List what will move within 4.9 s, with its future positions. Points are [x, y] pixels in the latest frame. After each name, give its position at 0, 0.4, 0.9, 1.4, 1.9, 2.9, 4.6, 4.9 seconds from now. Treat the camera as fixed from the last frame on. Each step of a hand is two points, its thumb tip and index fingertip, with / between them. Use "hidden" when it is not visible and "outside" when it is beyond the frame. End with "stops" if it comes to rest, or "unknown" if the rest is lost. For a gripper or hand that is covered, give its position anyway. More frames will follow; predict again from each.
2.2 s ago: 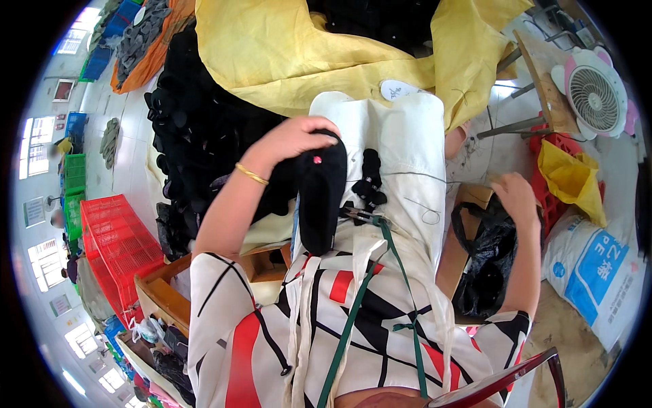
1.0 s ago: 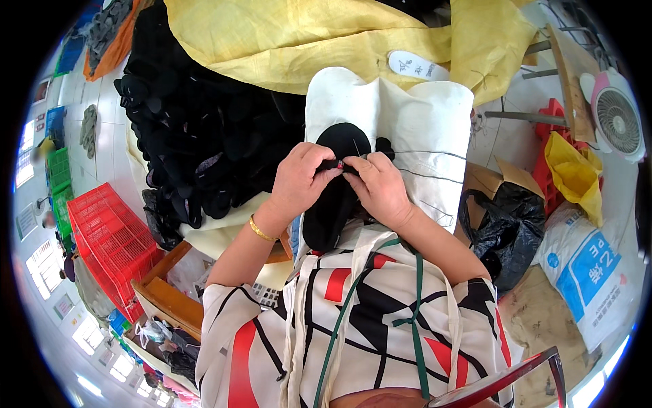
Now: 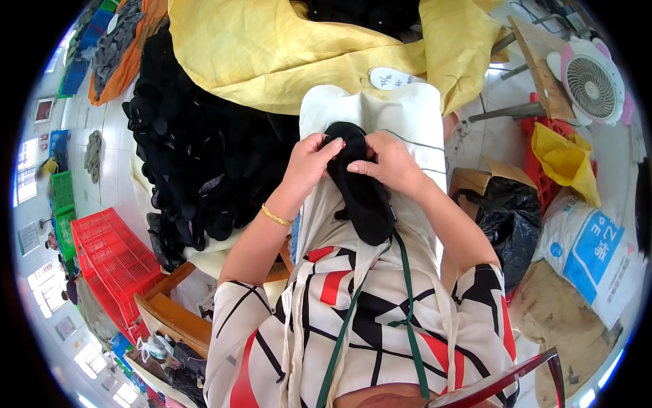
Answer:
black cloth shoe with pink bead: [361, 186] [362, 184] [358, 182] [360, 179] [369, 172] [352, 173] [361, 181] [362, 182]
sewing needle with black thread: [367, 141] [388, 127] [378, 136] [391, 160] [399, 155] [366, 152] [390, 169] [460, 209]
left hand: [341, 140]/[339, 149] [339, 135]/[338, 147] [338, 141]/[337, 154] [341, 145]/[337, 159] [364, 174]/[355, 167] [350, 153]/[346, 138] [347, 148]/[330, 142] [377, 159]/[330, 143]
right hand: [353, 161]/[366, 153] [384, 138]/[395, 140] [397, 120]/[394, 144] [408, 153]/[411, 178] [413, 148]/[417, 170] [383, 145]/[382, 165] [398, 169]/[398, 168] [461, 212]/[465, 210]

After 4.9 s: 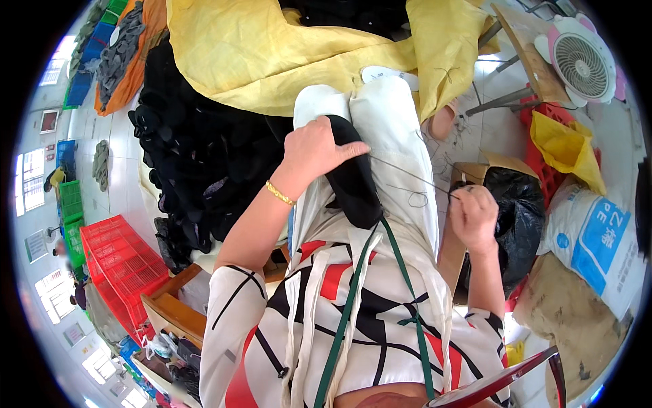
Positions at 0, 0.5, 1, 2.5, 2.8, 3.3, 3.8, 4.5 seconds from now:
black cloth shoe with pink bead: [352, 173] [347, 171] [339, 174] [335, 177] [334, 176] [344, 177] [342, 172] [347, 170]
sewing needle with black thread: [451, 195] [419, 168] [335, 148] [327, 148] [328, 148] [320, 132] [488, 120] [386, 124]
left hand: [365, 149]/[321, 137] [332, 133]/[319, 127] [320, 140]/[316, 139] [316, 142]/[317, 145] [318, 140]/[318, 145] [323, 143]/[324, 144] stops
right hand: [453, 198]/[457, 196] [426, 168]/[426, 160] [340, 153]/[343, 155] [332, 156]/[334, 153] [333, 155]/[335, 150] [329, 129]/[330, 130] [507, 111]/[505, 118] [403, 138]/[398, 129]

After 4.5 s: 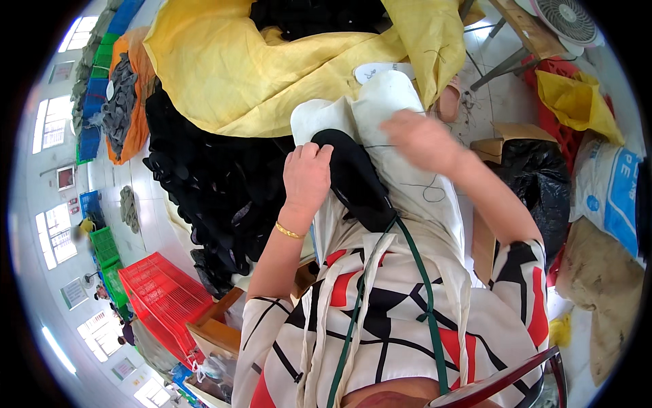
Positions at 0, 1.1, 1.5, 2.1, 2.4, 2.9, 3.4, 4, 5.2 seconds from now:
black cloth shoe with pink bead: [356, 181] [352, 179] [346, 202] [359, 216] [362, 207] [360, 206] [354, 207] [359, 202] [361, 192]
sewing needle with black thread: [383, 125] [347, 102] [352, 163] [387, 181] [453, 192] [405, 186] [359, 165] [458, 132] [614, 188]
left hand: [326, 159]/[327, 147] [328, 153]/[325, 135] [349, 167]/[354, 158] [371, 191]/[367, 197] [372, 187]/[369, 192] [356, 175]/[357, 183] [351, 174]/[347, 178] [343, 171]/[345, 175] [361, 161]/[356, 155]
right hand: [404, 136]/[397, 128] [351, 99]/[353, 121] [360, 160]/[360, 187] [379, 200]/[379, 190] [455, 201]/[459, 195] [417, 188]/[415, 181] [373, 173]/[369, 170] [469, 123]/[472, 127] [609, 180]/[610, 175]

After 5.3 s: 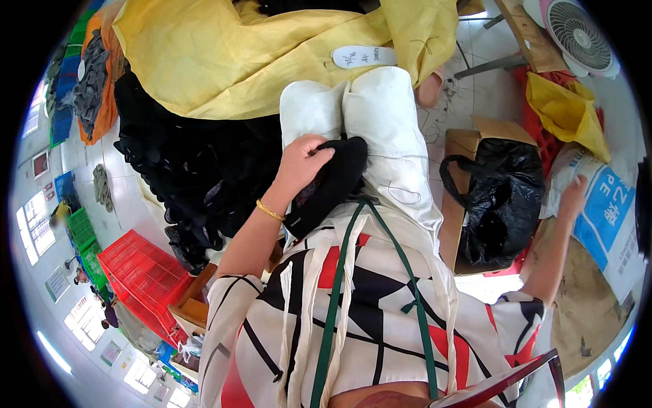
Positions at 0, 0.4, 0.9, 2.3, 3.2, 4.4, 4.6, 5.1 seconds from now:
sewing needle with black thread: [580, 178] [370, 150] [338, 160] [597, 153] hidden [357, 153] hidden hidden
small metal thread snips: [359, 198] [359, 198] [359, 198] [359, 198] [359, 198] [361, 198] [346, 175] [342, 155]
left hand: [331, 154]/[328, 147] [322, 153]/[311, 157] [322, 154]/[322, 159] [324, 157]/[323, 159] [332, 155]/[328, 157] [325, 148]/[327, 150] stops
right hand: [575, 181]/[577, 174] [380, 161]/[377, 153] [351, 164]/[350, 159] [608, 158]/[604, 156] unknown

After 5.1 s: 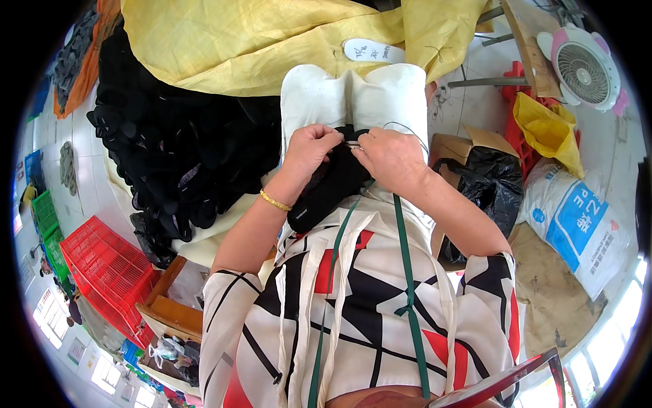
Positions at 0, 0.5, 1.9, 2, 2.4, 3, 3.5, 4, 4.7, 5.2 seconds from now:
black cloth shoe with pink bead: [330, 182] [330, 181] [342, 151] [326, 148] [334, 155] [329, 156] [313, 156] hidden hidden hidden
sewing needle with black thread: hidden hidden [477, 122] [433, 120] hidden hidden hidden [341, 47] [534, 222] [413, 127]
small metal thread snips: [354, 145] [354, 144] [357, 189] stops
left hand: [340, 135]/[340, 139] [340, 135]/[340, 138] [340, 168]/[335, 160] [336, 170]/[338, 157] [333, 161]/[336, 149] [314, 161]/[317, 155] [306, 154]/[300, 168] [290, 157]/[290, 157] [345, 150]/[356, 147] [326, 181]/[321, 182]
right hand: [358, 154]/[370, 151] [357, 152]/[369, 151] [474, 128]/[472, 121] [443, 129]/[435, 122] [361, 143]/[371, 143] [358, 146]/[364, 150] [349, 147]/[356, 156] [363, 37]/[349, 46] [540, 215]/[537, 216] [421, 132]/[418, 129]

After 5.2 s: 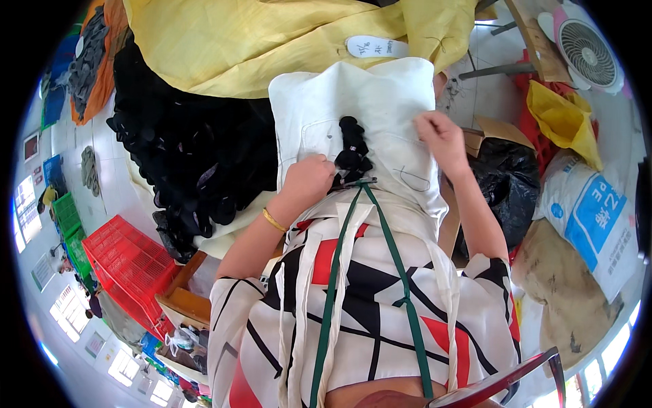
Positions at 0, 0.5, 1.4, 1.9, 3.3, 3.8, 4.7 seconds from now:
sewing needle with black thread: [416, 119] [353, 172] [355, 147] [347, 133] [326, 149] [348, 124] [342, 129]
left hand: [330, 176]/[326, 177] [300, 155]/[290, 159] [325, 170]/[317, 158] [332, 160]/[325, 152] [321, 160]/[321, 150] [323, 163]/[321, 152] [327, 160]/[324, 152]
right hand: [421, 123]/[418, 121] [357, 179]/[362, 174] [352, 174]/[353, 162] [348, 164]/[346, 148] [338, 158]/[339, 146] [354, 123]/[359, 121] [346, 131]/[349, 128]

